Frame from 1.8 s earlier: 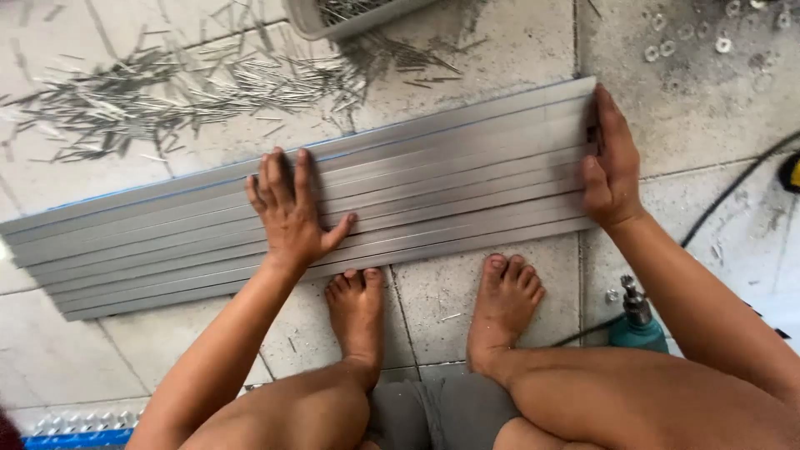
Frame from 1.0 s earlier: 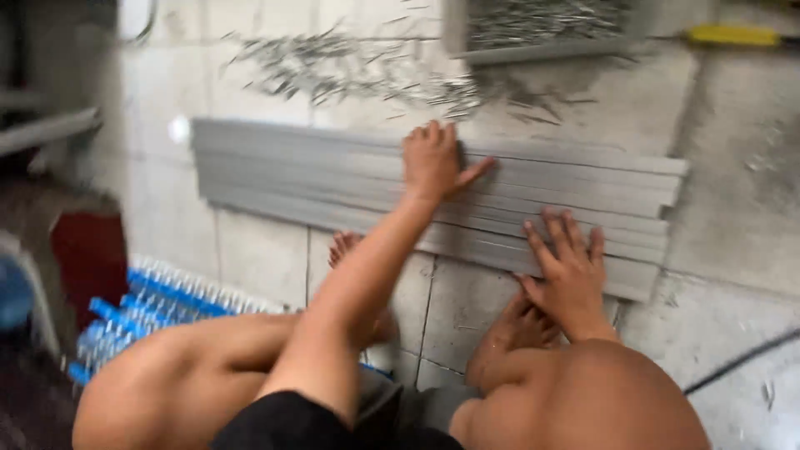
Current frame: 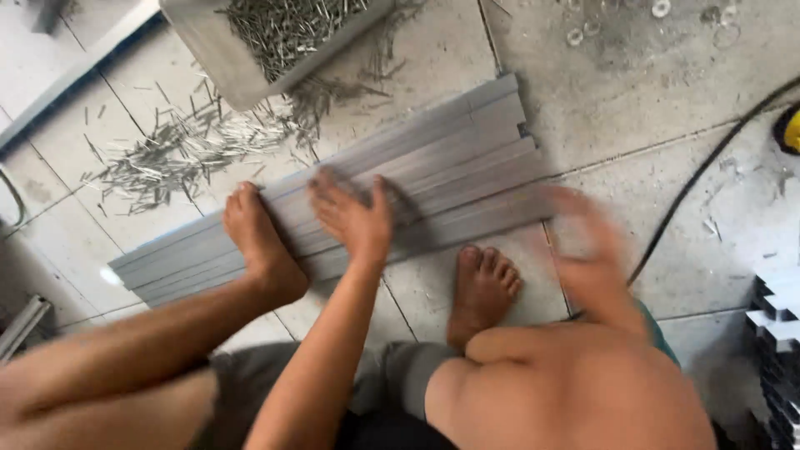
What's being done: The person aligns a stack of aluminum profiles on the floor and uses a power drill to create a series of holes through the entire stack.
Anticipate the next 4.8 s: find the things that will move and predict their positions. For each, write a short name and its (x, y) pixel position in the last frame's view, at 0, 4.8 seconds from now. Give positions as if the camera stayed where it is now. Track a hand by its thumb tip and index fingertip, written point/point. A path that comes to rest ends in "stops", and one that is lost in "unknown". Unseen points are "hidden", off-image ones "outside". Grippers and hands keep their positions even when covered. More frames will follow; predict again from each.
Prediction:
teal power drill: (655, 335) (556, 386)
left hand: (383, 177)/(320, 173) (512, 250)/(521, 257)
right hand: (523, 232)/(547, 192) (527, 433)/(555, 344)

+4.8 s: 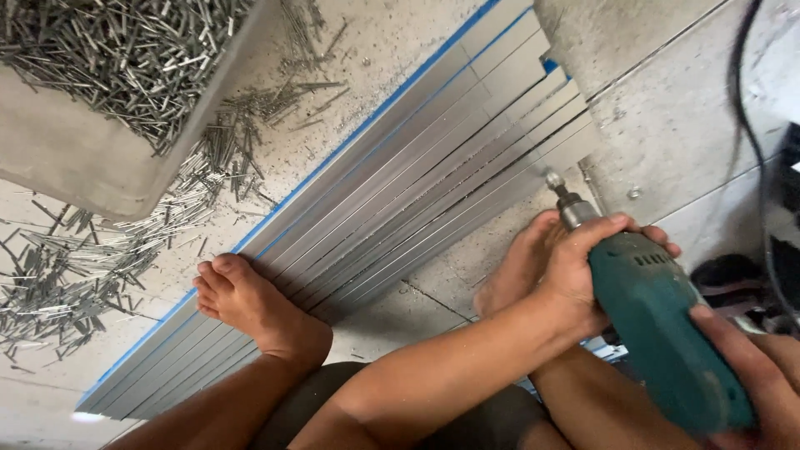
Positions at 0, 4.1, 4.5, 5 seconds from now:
teal power drill: (652, 315) (662, 297) (648, 305) (652, 304)
left hand: (618, 220)/(630, 224) (612, 201)/(658, 223) (602, 208)/(634, 223) (603, 214)/(615, 216)
right hand: (690, 413)/(702, 315) (696, 390)/(695, 288) (675, 394)/(691, 302) (693, 377)/(686, 303)

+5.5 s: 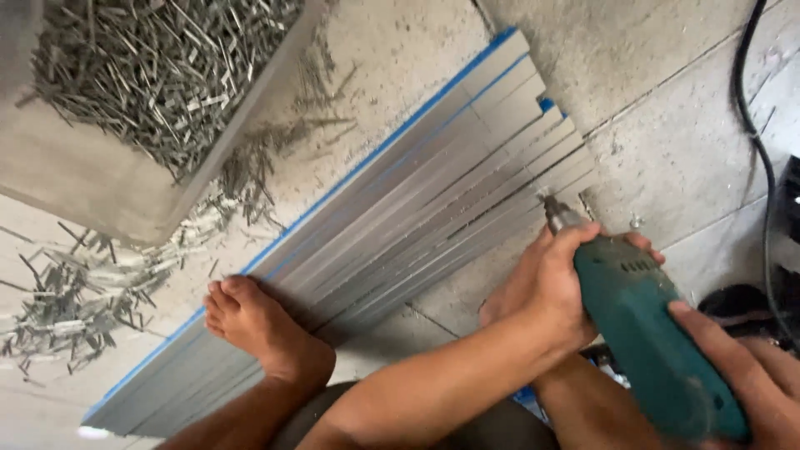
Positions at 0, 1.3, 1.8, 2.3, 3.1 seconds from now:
teal power drill: (638, 319) (654, 323) (645, 313) (655, 308) (640, 309)
left hand: (587, 224)/(615, 235) (596, 228)/(608, 224) (587, 218)/(609, 218) (596, 212)/(632, 218) (584, 216)/(599, 216)

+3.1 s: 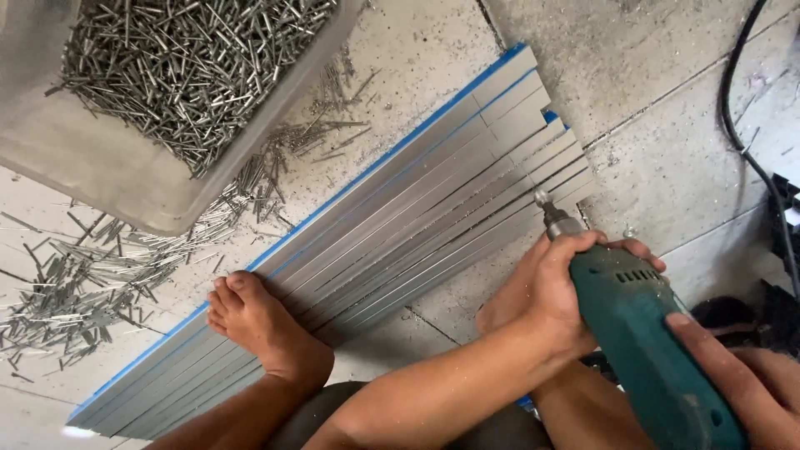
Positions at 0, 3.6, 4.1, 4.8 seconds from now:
teal power drill: (635, 328) (657, 325) (660, 322) (651, 317)
left hand: (586, 238)/(600, 238) (598, 233)/(643, 248) (590, 226)/(638, 243) (591, 225)/(633, 239)

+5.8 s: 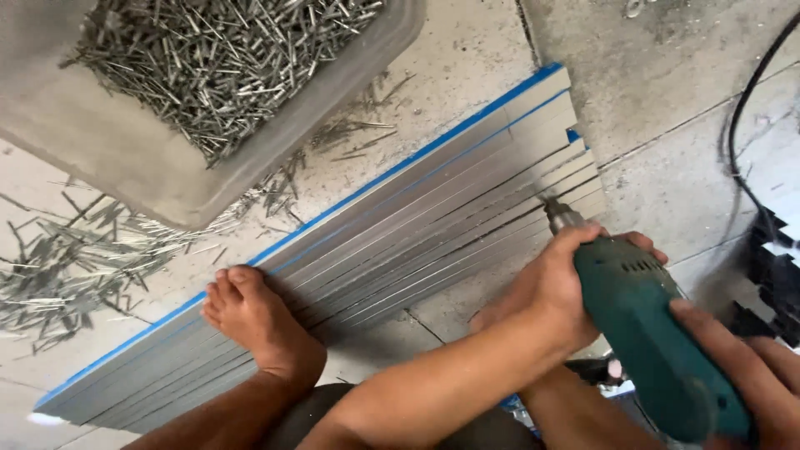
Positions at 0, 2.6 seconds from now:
teal power drill: (638, 320) (667, 311)
left hand: (592, 226)/(620, 241) (601, 213)/(662, 232)
right hand: (692, 408)/(678, 320) (717, 289)/(695, 329)

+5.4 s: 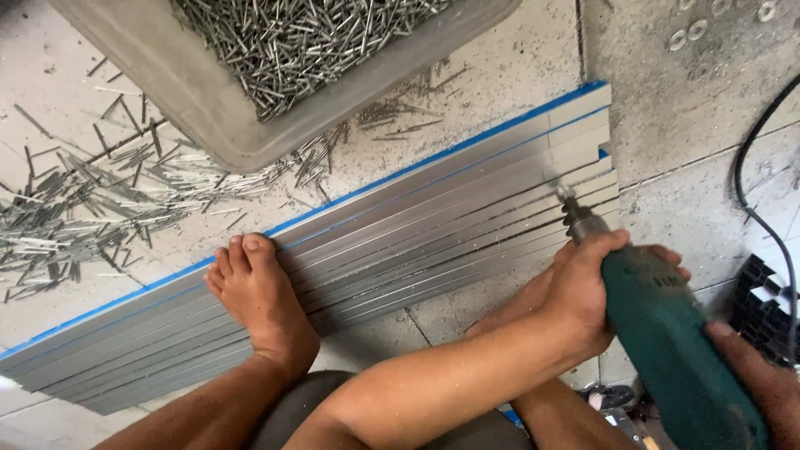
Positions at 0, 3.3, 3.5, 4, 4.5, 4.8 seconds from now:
teal power drill: (665, 335) (670, 318) (667, 319) (678, 329) (660, 322) (658, 327)
right hand: (714, 330)/(699, 358) (732, 296)/(707, 336) (688, 376)/(717, 297) (727, 295)/(718, 327) (696, 417)/(711, 314) (690, 430)/(718, 320)

